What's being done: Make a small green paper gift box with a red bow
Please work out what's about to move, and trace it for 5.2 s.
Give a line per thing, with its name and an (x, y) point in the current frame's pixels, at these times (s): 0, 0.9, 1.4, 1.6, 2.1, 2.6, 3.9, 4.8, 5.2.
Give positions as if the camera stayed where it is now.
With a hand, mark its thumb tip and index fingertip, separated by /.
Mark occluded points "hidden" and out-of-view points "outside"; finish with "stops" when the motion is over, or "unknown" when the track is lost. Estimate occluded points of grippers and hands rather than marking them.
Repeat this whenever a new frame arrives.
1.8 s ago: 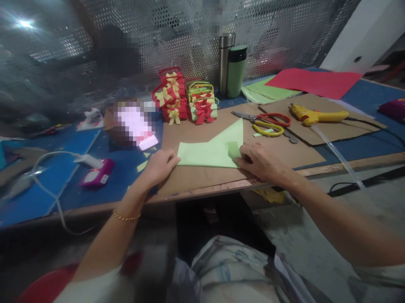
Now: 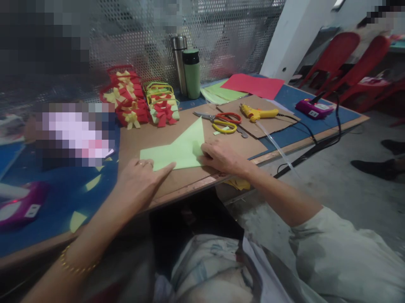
left hand: (152, 177)/(172, 165) (156, 175)/(177, 163) (160, 176)/(181, 164) (160, 176)/(182, 164) (162, 177)/(182, 165) (161, 177)/(182, 164) (174, 166)/(152, 169) (160, 170)/(148, 170) (143, 173)/(141, 173)
right hand: (202, 157)/(206, 160) (201, 155)/(203, 158) (201, 156)/(204, 158) (206, 151)/(208, 152) (196, 177)/(197, 172) (198, 170)/(199, 171) (186, 177)/(190, 178) stops

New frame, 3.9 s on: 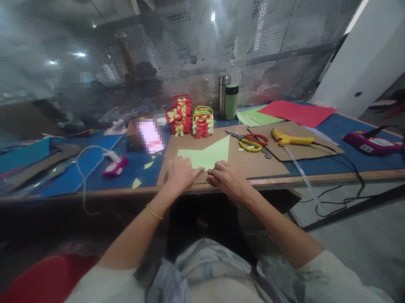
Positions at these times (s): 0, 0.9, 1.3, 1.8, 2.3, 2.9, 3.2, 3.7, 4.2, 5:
left hand: (200, 167)/(184, 166) (190, 168)/(181, 167) (178, 168)/(176, 167) (171, 164)/(172, 165) (204, 184)/(203, 174) (206, 188)/(202, 174) (206, 185)/(202, 172) (207, 185)/(202, 172) (206, 185)/(202, 173) (204, 172)/(203, 173)
right hand: (207, 178)/(210, 180) (207, 178)/(210, 181) (208, 178)/(209, 181) (208, 179)/(209, 181) (206, 179)/(207, 178) (222, 180)/(227, 185) (225, 164)/(233, 174) (221, 173)/(229, 177) (225, 166)/(232, 171) (215, 175)/(223, 177)

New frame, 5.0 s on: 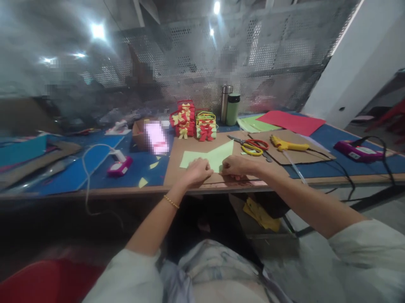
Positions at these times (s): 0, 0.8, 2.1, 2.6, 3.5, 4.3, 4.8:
flat metal knife: hidden hidden (268, 152) (267, 163) (251, 160) (242, 174) (237, 174)
left hand: (210, 171)/(208, 172) (177, 168)/(177, 169) (206, 179)/(204, 166) (212, 164)/(208, 167) (207, 159)/(211, 157) (216, 161)/(218, 159) (215, 161)/(218, 159)
right hand: (220, 174)/(228, 176) (220, 174)/(228, 176) (257, 160)/(263, 163) (267, 173)/(269, 174) (264, 170)/(255, 167) (248, 177)/(238, 172) (243, 176)/(234, 171)

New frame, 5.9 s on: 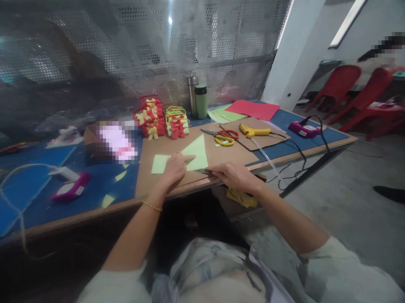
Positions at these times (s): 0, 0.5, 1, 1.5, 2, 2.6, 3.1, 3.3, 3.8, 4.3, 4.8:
flat metal knife: (207, 172) (203, 172) (197, 173) (197, 173) (194, 174) (184, 174) (179, 175) (177, 175) (171, 176) (165, 178) (193, 176)
left hand: (182, 161)/(193, 157) (182, 160)/(193, 156) (183, 160)/(192, 152) (168, 169)/(175, 167) (168, 169)/(175, 168) (166, 164)/(174, 168) (168, 166)/(171, 164) (168, 167)/(172, 166) (166, 166)/(172, 166) (166, 167)/(172, 167) (170, 167)/(170, 163)
right hand: (214, 173)/(205, 170) (209, 173)/(202, 171) (205, 174)/(199, 176) (204, 175)/(199, 177) (199, 175)/(195, 178) (191, 175)/(189, 179) (186, 177)/(184, 180) (185, 177)/(182, 179) (177, 177)/(174, 178) (173, 178)/(171, 180) (204, 175)/(195, 173)

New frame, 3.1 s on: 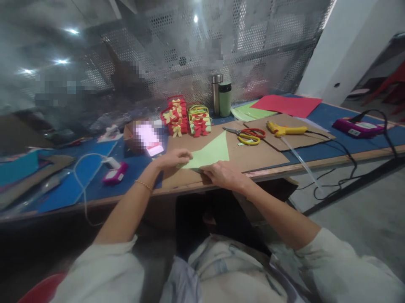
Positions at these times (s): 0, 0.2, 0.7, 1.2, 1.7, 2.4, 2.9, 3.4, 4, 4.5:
light green paper sheet: (209, 154) (209, 154) (209, 154) (209, 155) (210, 152) (212, 155) (213, 157) (209, 161) (219, 160) (200, 146)
light green paper strip: hidden hidden hidden hidden hidden hidden (186, 159) (148, 171) (141, 176) (141, 176)
flat metal knife: (200, 169) (198, 170) (192, 170) (187, 171) (214, 171) (248, 146) (253, 148) stops
left hand: (190, 160)/(193, 159) (190, 161)/(193, 161) (188, 161)/(193, 161) (188, 161)/(193, 161) (191, 161)/(192, 158) (197, 167)/(196, 149) (176, 172)/(172, 156) (143, 179)/(137, 167) (200, 180)/(207, 169) (183, 148)/(181, 150)
right hand: (207, 172)/(204, 175) (206, 172)/(202, 174) (198, 171)/(195, 172) (194, 172)/(192, 173) (225, 171)/(216, 169) (252, 153)/(250, 151) (224, 168)/(220, 156) (221, 177)/(222, 163) (233, 170)/(231, 174) (231, 164)/(227, 142)

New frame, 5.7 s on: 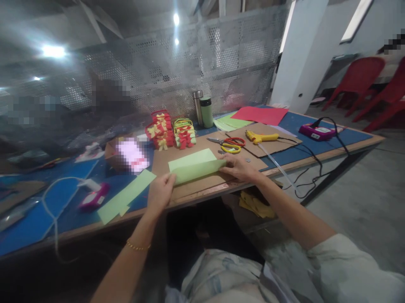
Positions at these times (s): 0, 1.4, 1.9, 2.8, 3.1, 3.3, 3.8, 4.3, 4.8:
light green paper sheet: (195, 167) (195, 175) (195, 177) (195, 182) (195, 182) (198, 178) stops
left hand: (174, 176)/(172, 187) (173, 177)/(170, 165) (173, 185)/(178, 178) (170, 195)/(176, 185) (171, 192)/(177, 183) (173, 188)/(178, 183) (173, 187)/(178, 181) (171, 188)/(176, 182) (174, 184)/(175, 179)
right hand: (219, 168)/(220, 169) (216, 164)/(216, 157) (215, 165)/(214, 166) (216, 165)/(216, 166) (216, 165)/(216, 166) (216, 165)/(217, 167) stops

